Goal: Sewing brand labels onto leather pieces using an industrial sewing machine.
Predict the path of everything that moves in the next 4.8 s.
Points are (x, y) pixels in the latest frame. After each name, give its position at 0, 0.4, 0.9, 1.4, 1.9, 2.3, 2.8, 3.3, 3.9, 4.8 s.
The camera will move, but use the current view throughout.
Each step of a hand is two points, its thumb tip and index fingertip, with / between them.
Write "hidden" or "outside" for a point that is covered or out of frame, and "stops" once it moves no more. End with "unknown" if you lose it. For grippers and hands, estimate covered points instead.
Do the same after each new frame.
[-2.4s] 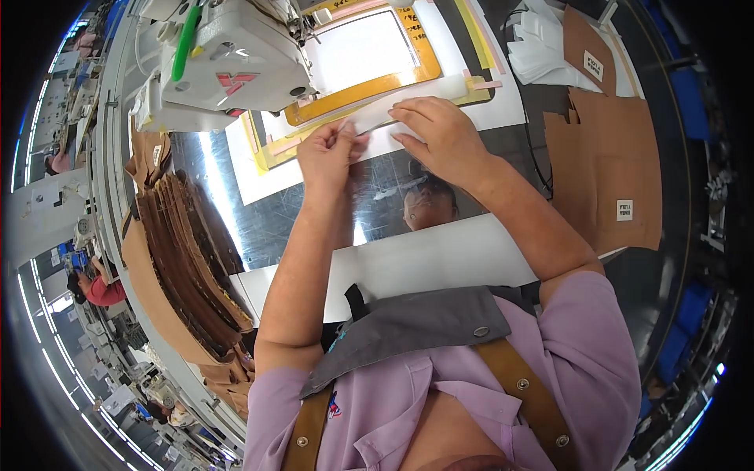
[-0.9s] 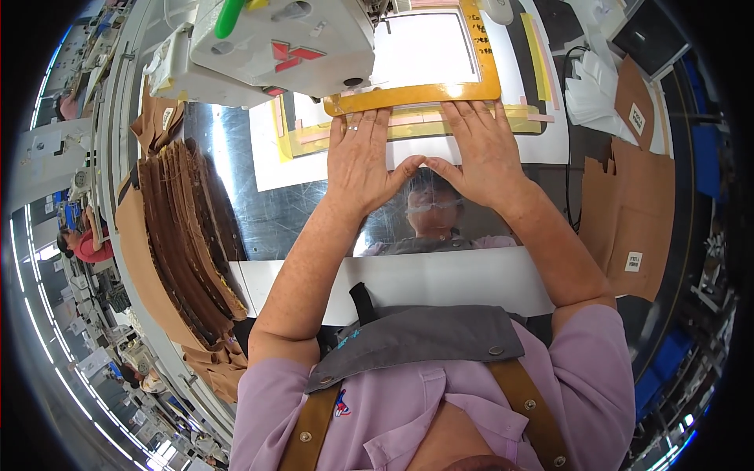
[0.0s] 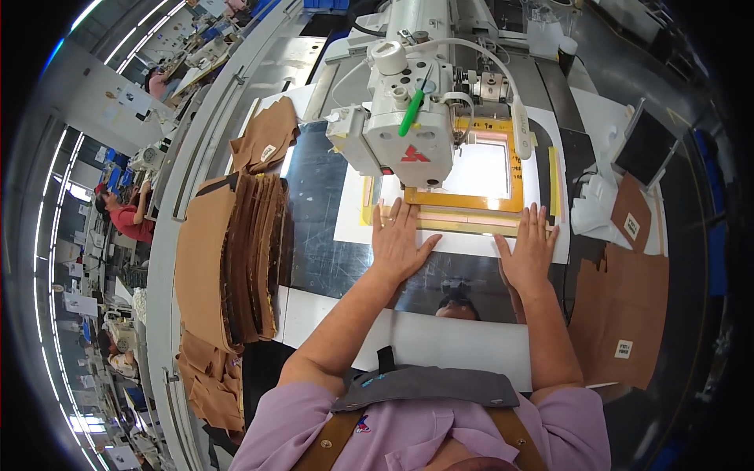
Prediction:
large brown leather panel: (200, 259) (191, 264) (193, 239) (304, 252) (442, 284) (469, 288) (473, 293) (447, 296) (458, 276) (474, 186)
left hand: (437, 237)/(414, 203) (226, 219)/(214, 216) (215, 246)/(212, 245) (353, 269)/(351, 273) (450, 244)/(459, 209) (427, 246)/(418, 203) (428, 251)/(414, 230) (387, 238)/(385, 225) (397, 200)/(389, 200) (374, 154)/(368, 150)
right hand: (500, 236)/(526, 212) (516, 285)/(530, 257) (516, 286)/(530, 260) (475, 267)/(453, 269) (491, 252)/(492, 222) (553, 279)/(552, 264) (506, 233)/(509, 212) (517, 257)/(530, 252) (524, 212)/(528, 203) (522, 93)/(527, 89)

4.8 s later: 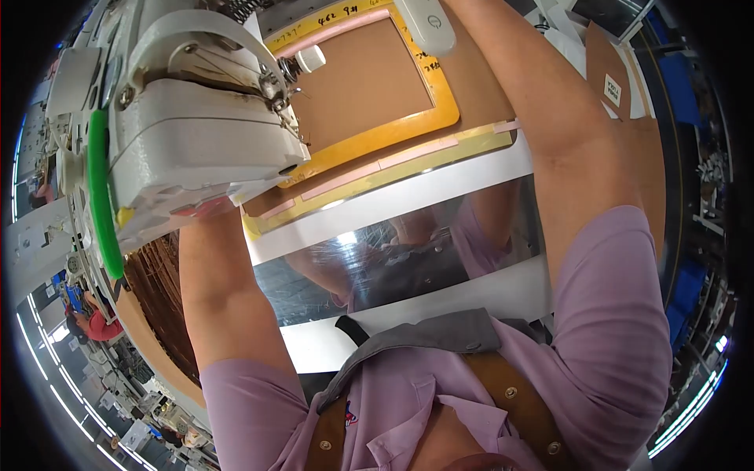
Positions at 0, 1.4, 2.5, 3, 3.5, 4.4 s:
large brown leather panel: (371, 94) (350, 90) (353, 88) (360, 80) stops
small brown leather piece with brand label: (608, 75) (608, 75) (608, 75) (608, 75) (604, 70) (445, 231)
left hand: (226, 132)/(218, 129) (294, 209)/(255, 185) (284, 213)/(258, 189) (279, 211)/(248, 188) (280, 213)/(247, 191) (371, 186)/(347, 163)
right hand: outside (487, 131)/(489, 94) (488, 140)/(493, 105) (510, 126)/(517, 108) (568, 73)/(577, 77) (406, 180)/(405, 150)

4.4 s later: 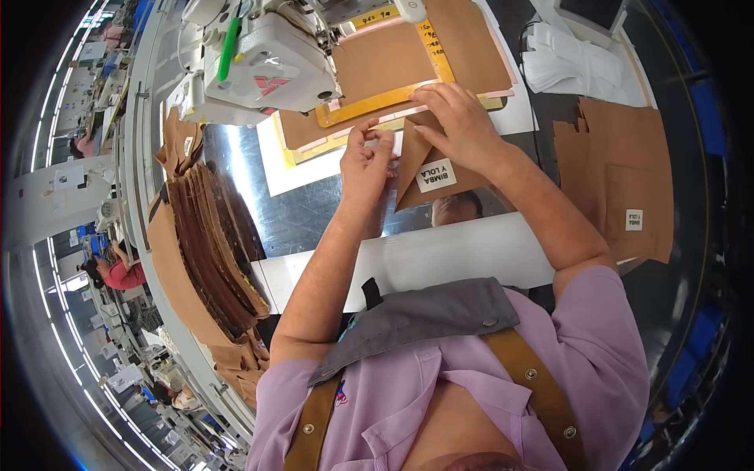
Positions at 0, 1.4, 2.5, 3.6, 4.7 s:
small brown leather piece with brand label: (438, 162) (425, 146) (386, 73) (386, 66) (381, 70)
left hand: (388, 136)/(372, 120) (355, 136)/(349, 135) (316, 78)/(308, 67) (349, 74)/(343, 52) (335, 74)/(333, 52)
right hand: (413, 128)/(413, 104) (385, 110)/(388, 104) (411, 28)/(418, 26) (416, 13)/(423, 17) (396, 68)/(412, 41)

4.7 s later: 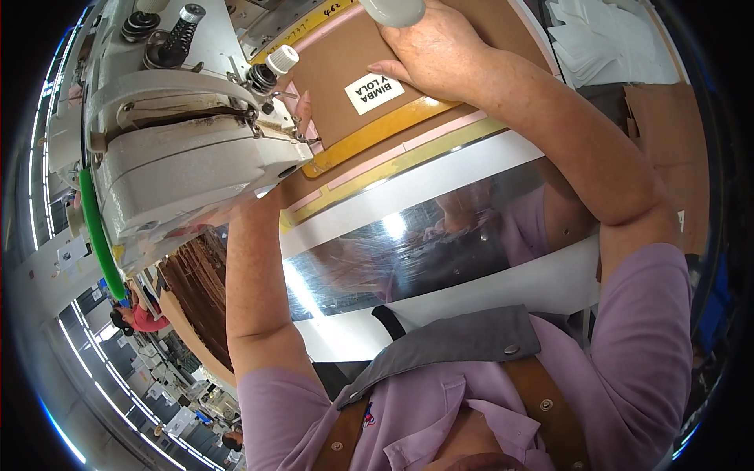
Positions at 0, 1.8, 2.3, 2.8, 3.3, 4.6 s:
left hand: (305, 94)/(294, 68) (348, 160)/(332, 132) (350, 160)/(328, 137) (370, 158)/(335, 135) (379, 156)/(330, 131) (388, 160)/(348, 136)
right hand: (385, 71)/(398, 27) (331, 112)/(302, 67) (337, 129)/(301, 68) (324, 113)/(297, 70) (325, 111)/(298, 67) (320, 96)/(302, 70)

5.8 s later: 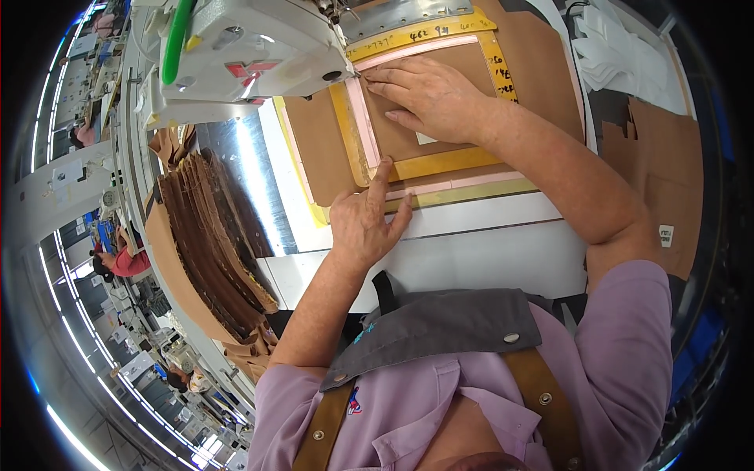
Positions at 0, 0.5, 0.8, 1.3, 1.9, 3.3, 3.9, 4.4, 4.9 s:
large brown leather panel: (430, 118) (429, 123) (433, 119) (432, 117) (425, 115) (353, 134) (342, 132) stops
small brown leather piece with brand label: (426, 101) (426, 109) (429, 105) (426, 105) (418, 108) (341, 131) (328, 133) stops
left hand: (405, 198)/(392, 159) (420, 136)/(399, 95) (430, 128)/(406, 82) (436, 123)/(425, 79) (423, 121)/(402, 80) (359, 123)/(339, 86) (370, 116)/(359, 86) (371, 113)/(361, 78) (373, 117)/(368, 85)
right hand: (393, 113)/(372, 86) (450, 117)/(451, 73) (440, 118)/(452, 68) (440, 111)/(436, 69) (433, 99)/(428, 60) (377, 124)/(375, 84) (392, 123)/(385, 92) (417, 54)/(440, 37) (429, 49)/(439, 46)

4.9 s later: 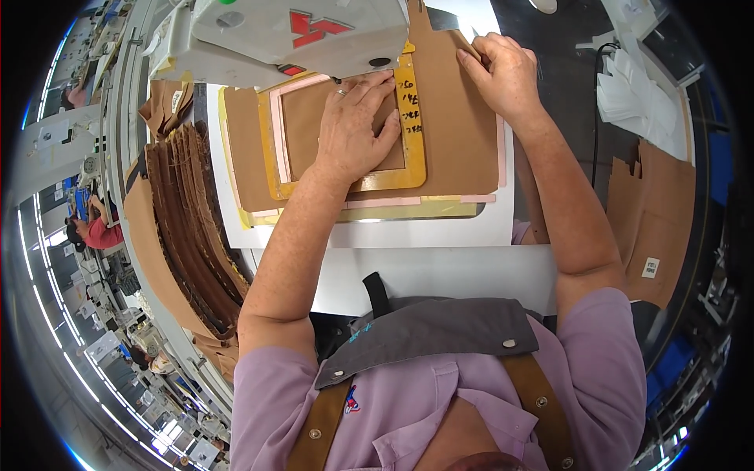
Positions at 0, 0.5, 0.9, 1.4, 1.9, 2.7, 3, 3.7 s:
large brown leather panel: (359, 127) (358, 128) (358, 129) (353, 130) (356, 126) (357, 116) (356, 100) (352, 73)
small brown leather piece with brand label: (342, 126) (340, 126) (343, 125) (340, 125) (342, 123) (341, 114) (339, 98) (334, 68)
left hand: (394, 114)/(395, 80) (396, 119)/(395, 88) (397, 114)/(395, 85) (396, 112)/(391, 83) (387, 131)/(396, 92) (388, 124)/(397, 86) (386, 123)/(396, 98) (389, 110)/(391, 82)
right hand: (461, 56)/(469, 56) (465, 54)/(473, 53) (468, 48)/(479, 42) (410, 174)/(406, 162) (411, 175)/(406, 162) (409, 163)/(407, 148) (407, 153)/(403, 131) (417, 103)/(416, 83)

